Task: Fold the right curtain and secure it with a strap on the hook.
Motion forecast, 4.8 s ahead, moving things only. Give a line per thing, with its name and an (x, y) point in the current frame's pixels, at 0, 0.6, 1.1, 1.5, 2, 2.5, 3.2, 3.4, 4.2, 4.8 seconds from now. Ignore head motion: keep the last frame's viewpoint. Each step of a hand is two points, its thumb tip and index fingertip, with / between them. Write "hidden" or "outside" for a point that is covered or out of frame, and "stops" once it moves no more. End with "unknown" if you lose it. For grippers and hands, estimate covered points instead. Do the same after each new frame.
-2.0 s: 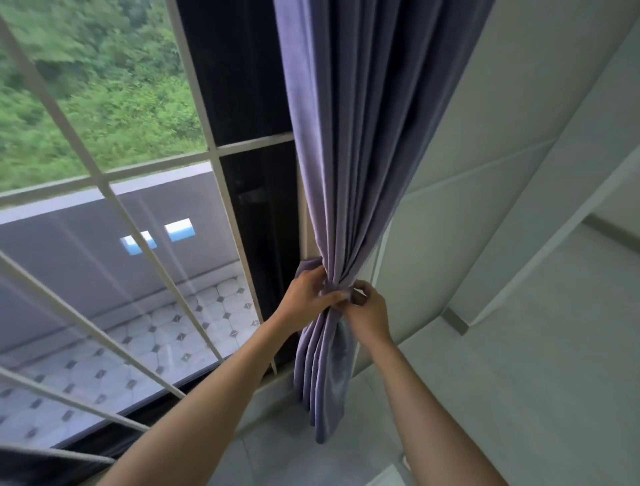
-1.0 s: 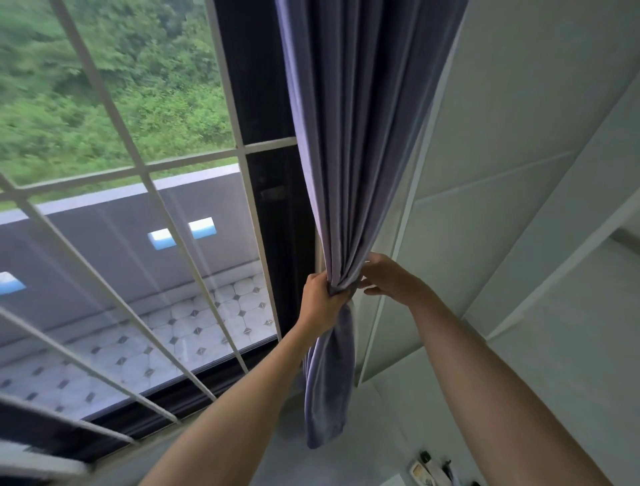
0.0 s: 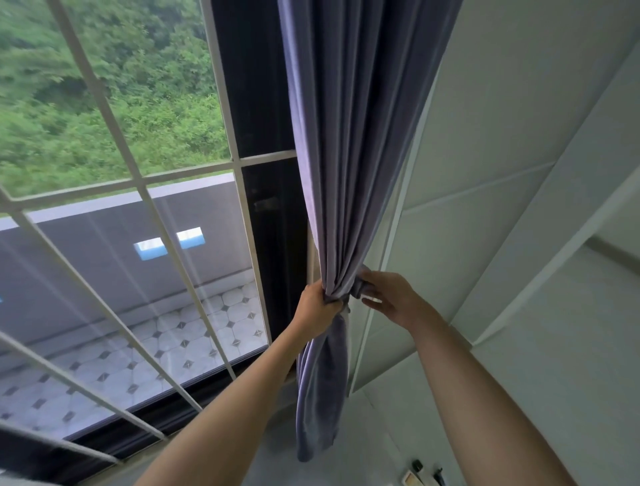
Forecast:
purple pleated curtain: (352, 175) (356, 170) (365, 178) (360, 186) (356, 188) (338, 185) (340, 186) (337, 184) (346, 186) (321, 168)
purple fabric tieback strap: (358, 289) (375, 308) (372, 375) (344, 364) (316, 347) (307, 318) (321, 310) (329, 304) (337, 309) (349, 278)
left hand: (342, 301)/(341, 297) (345, 300)/(343, 294) (353, 310)/(344, 299) (322, 319)/(333, 288) (319, 320)/(330, 283) (288, 311)/(295, 295) (327, 326)/(325, 297) (339, 317)/(328, 287) (353, 320)/(324, 294) (344, 306)/(333, 285)
right hand: (353, 276)/(356, 283) (389, 303)/(376, 302) (353, 374)/(348, 382) (309, 399)/(312, 394) (325, 318)/(340, 289) (315, 311)/(328, 293) (333, 312)/(332, 291) (345, 304)/(331, 292) (352, 286)/(350, 291) (349, 268)/(360, 266)

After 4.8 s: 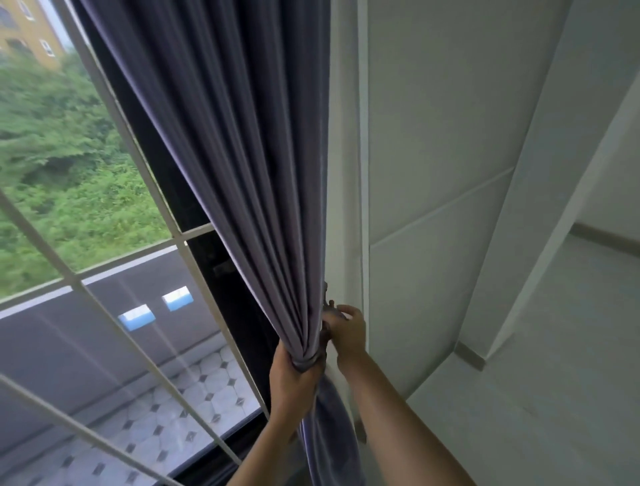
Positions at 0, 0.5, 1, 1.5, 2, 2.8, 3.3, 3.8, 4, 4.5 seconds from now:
purple pleated curtain: (275, 220) (270, 225) (267, 230) (265, 232) (268, 231) (301, 237) (300, 233) stops
purple fabric tieback strap: (325, 326) (330, 332) (328, 333) (324, 332) (322, 337) (307, 370) (300, 366) (301, 359) (302, 361) (306, 365)
left hand: (322, 360)/(307, 339) (318, 360)/(296, 339) (315, 361)/(298, 340) (313, 361)/(297, 340) (314, 361)/(294, 339) (293, 407)/(286, 417) (284, 417)/(285, 419) (279, 338)/(291, 344) (289, 348)/(293, 356) (288, 377)/(298, 362)
right hand: (324, 315)/(336, 309) (339, 310)/(344, 315) (337, 306)/(336, 316) (334, 301)/(338, 297) (332, 319)/(325, 320) (325, 389)/(323, 405) (332, 342)/(327, 329) (323, 327)/(331, 322) (321, 327)/(338, 315) (326, 359)/(319, 359)

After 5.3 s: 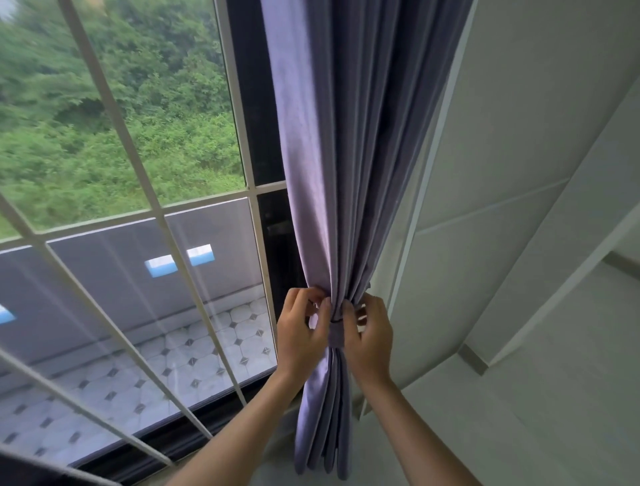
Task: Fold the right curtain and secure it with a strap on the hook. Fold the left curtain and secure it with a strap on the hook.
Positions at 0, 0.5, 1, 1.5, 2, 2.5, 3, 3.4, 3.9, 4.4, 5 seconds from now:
purple pleated curtain: (345, 200) (347, 201) (347, 199) (347, 199) (350, 200) (351, 205) (355, 205) (351, 205) (344, 222) (344, 224) (355, 213)
left hand: (325, 299)/(326, 299) (320, 305)/(312, 300) (337, 296)/(331, 296) (349, 305)/(338, 298) (333, 309)/(335, 314) (337, 312)/(330, 312) (336, 327)/(332, 321) (338, 367)/(325, 355) (321, 365)/(320, 370) (327, 364)/(323, 374) (261, 406)/(257, 393)
right hand: (347, 303)/(348, 302) (362, 291)/(374, 284) (367, 287)/(363, 280) (356, 295)/(356, 283) (363, 291)/(362, 287) (350, 297)/(359, 281) (354, 319)/(355, 310) (352, 352)/(351, 346) (349, 356)/(350, 368) (354, 372)/(353, 381) (297, 414)/(309, 413)

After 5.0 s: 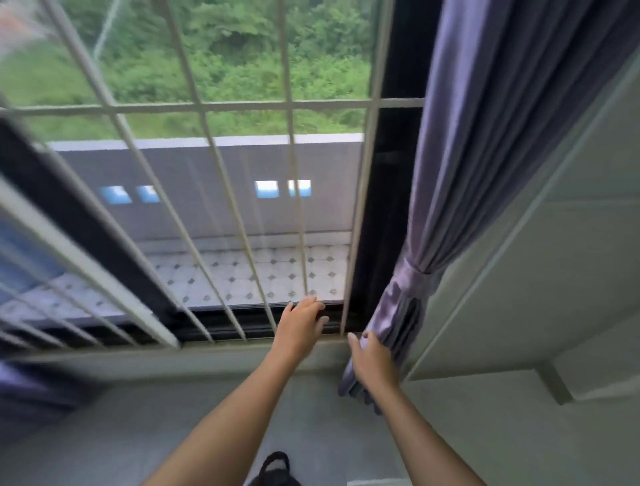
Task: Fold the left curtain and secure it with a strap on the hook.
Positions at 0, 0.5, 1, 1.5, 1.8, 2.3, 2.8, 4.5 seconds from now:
purple pleated curtain: (35, 396) (35, 396) (35, 396) (35, 396) (35, 396) (35, 396) outside outside
left hand: (325, 314)/(324, 304) outside unknown
right hand: (353, 334)/(363, 340) (11, 284)/(45, 260) outside unknown

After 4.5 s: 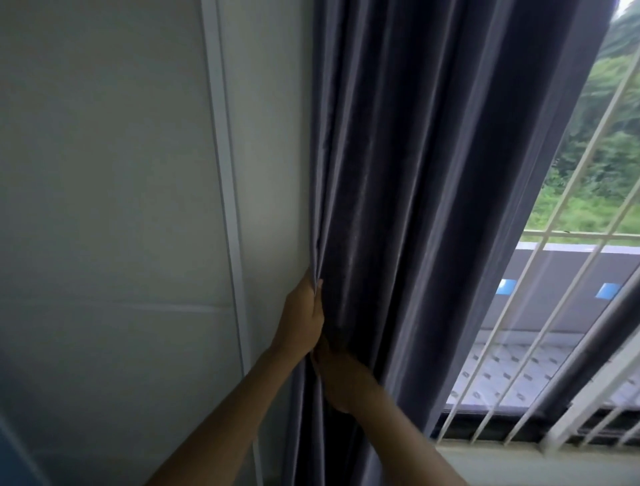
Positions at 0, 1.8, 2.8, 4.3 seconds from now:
purple pleated curtain: (410, 220) (411, 242) (406, 250) (407, 252)
left hand: (320, 282)/(326, 260) (325, 288)/(329, 267) (338, 292)/(340, 274) (341, 303)/(346, 298)
right hand: (323, 366)/(320, 341) (344, 358)/(330, 314) (348, 389)/(345, 341) (366, 374)/(367, 340)

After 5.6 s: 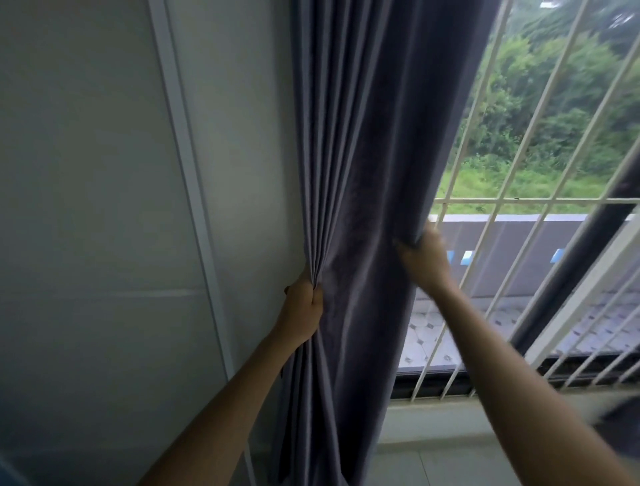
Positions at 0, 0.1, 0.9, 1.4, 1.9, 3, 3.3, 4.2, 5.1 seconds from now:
purple pleated curtain: (365, 220) (353, 217) (345, 193) (351, 210) (370, 241) (365, 252) (366, 249) (361, 255) (349, 258)
left hand: (317, 279)/(328, 268) (319, 280)/(331, 267) (339, 277)/(329, 271) (334, 287)/(335, 286) (365, 303)/(360, 285) (347, 319)/(339, 295) (346, 319)/(340, 297) (360, 336)/(361, 319) (364, 332)/(358, 325)
right hand: (399, 246)/(408, 223) (381, 287)/(374, 267) (313, 369)/(308, 333) (323, 341)/(332, 301) (355, 356)/(347, 347) (381, 358)/(371, 350) (382, 363)/(375, 355) (394, 377)/(379, 367) (375, 381)/(363, 352)

